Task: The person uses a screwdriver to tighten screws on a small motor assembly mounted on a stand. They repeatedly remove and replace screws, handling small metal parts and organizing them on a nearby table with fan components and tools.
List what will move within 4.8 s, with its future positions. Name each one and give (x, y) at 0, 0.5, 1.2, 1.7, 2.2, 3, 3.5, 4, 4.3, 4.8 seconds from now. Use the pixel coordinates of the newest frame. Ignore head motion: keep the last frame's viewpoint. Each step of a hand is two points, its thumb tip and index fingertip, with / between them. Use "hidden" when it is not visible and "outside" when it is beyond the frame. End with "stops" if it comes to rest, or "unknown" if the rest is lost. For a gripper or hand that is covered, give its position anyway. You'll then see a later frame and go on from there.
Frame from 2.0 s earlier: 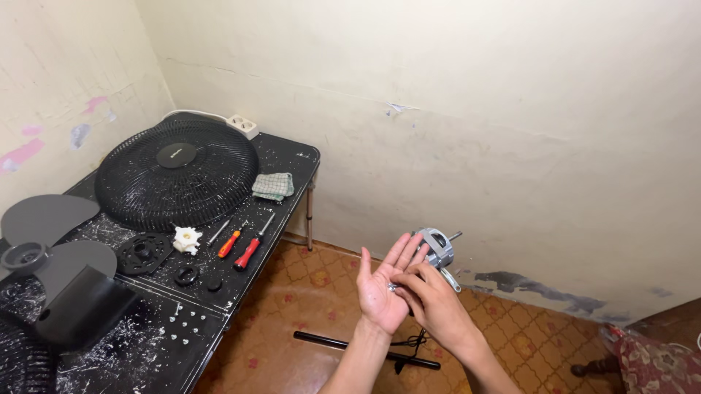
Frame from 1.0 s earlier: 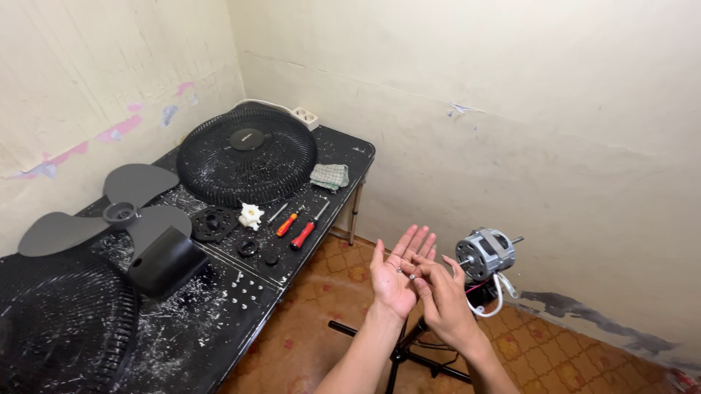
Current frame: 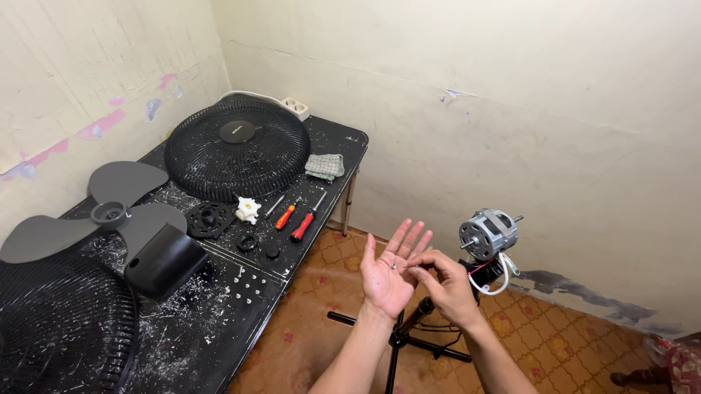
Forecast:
long metal screw: (410, 268) (397, 271) (408, 262) (417, 255) (432, 258) (442, 257) (437, 262) (432, 254) (428, 249) (425, 241)
small metal nut: (393, 266) (394, 270) hidden hidden hidden hidden hidden (421, 244) stops
left hand: (367, 234)/(409, 220) (369, 237)/(410, 224) (399, 251)/(417, 250) (407, 255)/(415, 246) (421, 258)/(429, 249) (431, 259)/(436, 253) (430, 267)/(426, 262) (413, 245)/(417, 239) stops
right hand: (415, 271)/(412, 265) (404, 275)/(401, 268) (409, 272)/(413, 263) (419, 265)/(421, 259) (431, 266)/(439, 261) (440, 268)/(444, 258) (436, 272)/(439, 264) (440, 266)/(439, 256) (436, 254)/(438, 247) (429, 247)/(432, 238)

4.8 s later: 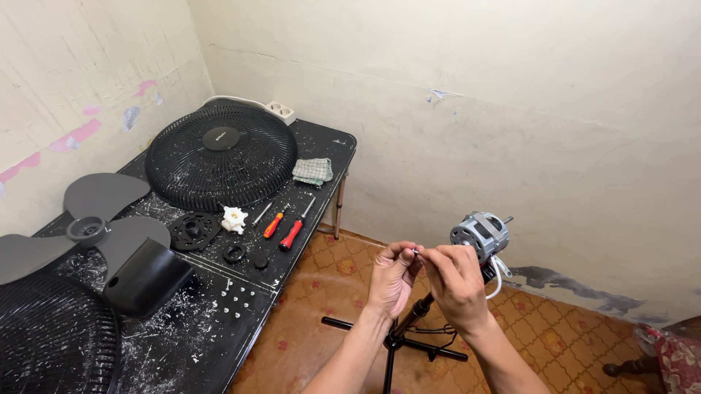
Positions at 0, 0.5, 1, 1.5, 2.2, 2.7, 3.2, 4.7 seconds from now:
long metal screw: (418, 252) (419, 250) (422, 257) (427, 257) (369, 271) (303, 291) (219, 289) (213, 284)
left hand: (408, 253)/(409, 246) (410, 252)/(411, 239) (417, 254)/(418, 226) (418, 253)/(418, 223) (366, 276)/(365, 270) (296, 301)/(295, 296) (218, 296)/(214, 295) (215, 286)/(212, 281)
right hand: (423, 257)/(426, 249) (422, 258)/(429, 250) (422, 263)/(426, 258) (432, 262)/(432, 256) (373, 278)/(373, 271) (315, 298)/(309, 283) (286, 294)/(279, 288) (236, 277)/(230, 277)

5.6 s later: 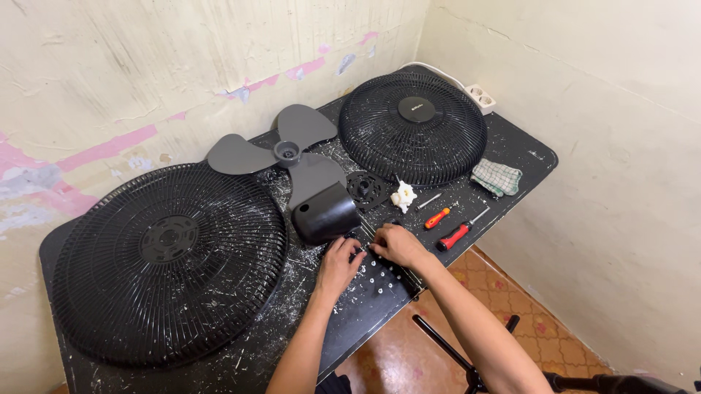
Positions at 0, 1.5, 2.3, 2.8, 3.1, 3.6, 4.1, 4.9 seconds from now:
left hand: (364, 254)/(358, 247) (360, 260)/(355, 246) (379, 258)/(379, 252) (570, 326)/(572, 318) (666, 359)/(672, 314) (694, 352)/outside outside/(675, 383) outside/(672, 353)
right hand: (373, 248)/(378, 243) (438, 252)/(440, 250) (533, 356)/(532, 351) outside outside outside outside outside

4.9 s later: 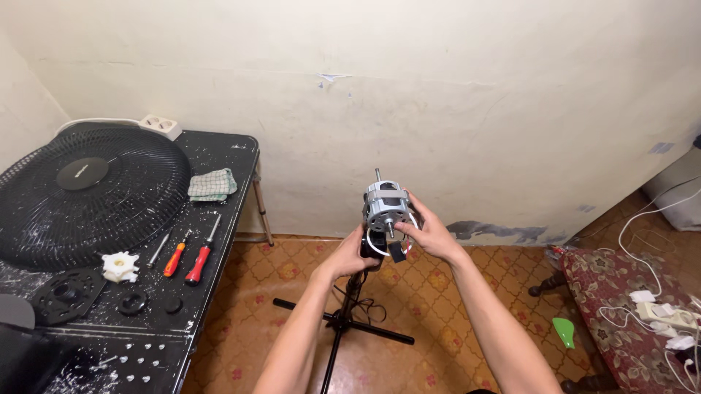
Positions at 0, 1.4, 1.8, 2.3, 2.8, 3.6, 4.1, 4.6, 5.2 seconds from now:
silver fan motor on black stand: (387, 205) (371, 211) (365, 211) (363, 216) (363, 216) (373, 206) (384, 202) stops
orange and red screwdriver: (175, 257) (174, 252) (195, 202) (363, 239) (416, 257) (416, 270) (415, 234) (411, 230) (408, 229)
left hand: (379, 265)/(370, 223) (177, 261)/(166, 258) (200, 213)/(195, 208) (366, 248)/(354, 241) (378, 262)/(369, 254) (373, 229)/(351, 205) (393, 225)/(368, 205) stops
right hand: (396, 226)/(404, 189) (383, 235)/(389, 208) (383, 236)/(392, 199) (390, 275)/(397, 242) (415, 282)/(415, 263) (425, 285)/(415, 276) (426, 237)/(414, 239) (421, 233)/(412, 234) (418, 231)/(408, 241)

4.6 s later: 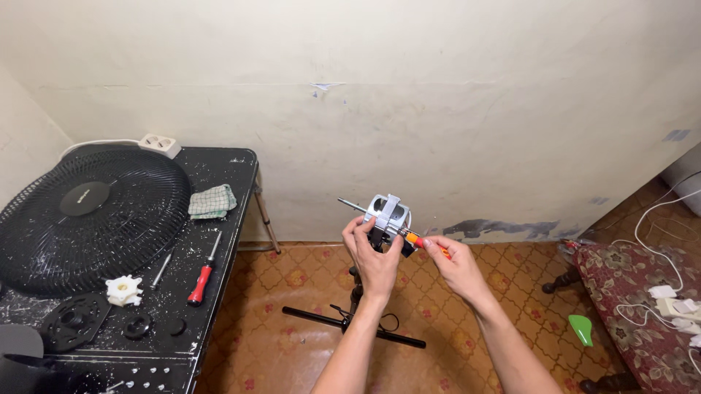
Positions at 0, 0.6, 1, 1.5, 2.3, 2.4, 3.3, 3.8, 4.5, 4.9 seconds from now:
left hand: (399, 236)/(371, 219) (399, 236)/(372, 220) (405, 240)/(377, 225) (393, 242)/(374, 223) (387, 244)/(376, 225) (387, 240)/(377, 224) (395, 237)/(385, 226) stops
right hand: (428, 244)/(419, 245) (425, 242)/(415, 252) (426, 248)/(430, 233) (419, 250)/(425, 241) (411, 252)/(420, 243) (412, 252)/(420, 243) (418, 243)/(419, 235) (424, 247)/(423, 236) (426, 243)/(429, 238) (428, 242)/(428, 237)

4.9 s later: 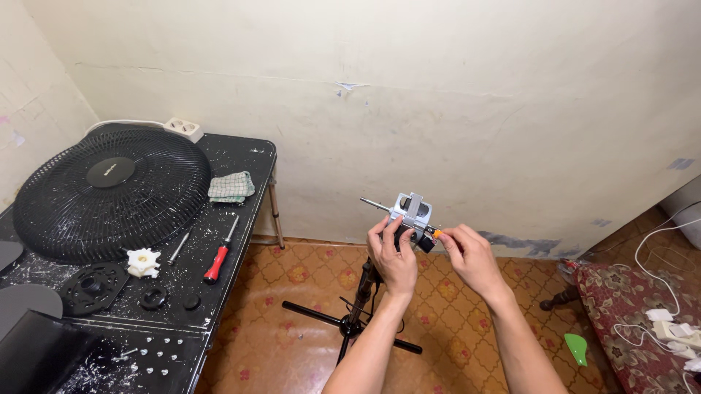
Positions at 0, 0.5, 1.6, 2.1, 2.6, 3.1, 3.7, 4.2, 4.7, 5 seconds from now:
orange and red screwdriver: (438, 233) (439, 235) (440, 236) (431, 240) (423, 243) (431, 230) (428, 225) (432, 227) (440, 232) (436, 230)
left hand: (409, 231)/(400, 219) (409, 232)/(400, 220) (409, 233)/(399, 221) (411, 231)/(401, 219) (406, 227)/(400, 215) (402, 223)/(400, 215) (399, 213)/(401, 206) (400, 208)/(401, 204) (416, 227)/(405, 211) (419, 226)/(404, 213)
right hand: (442, 237)/(441, 232) (443, 234)/(445, 240) (438, 240)/(440, 232) (431, 248)/(424, 224) (431, 245)/(418, 219) (416, 228)/(421, 216) (417, 223)/(423, 211) (419, 227)/(423, 212) (440, 238)/(436, 218) (439, 238)/(436, 220)

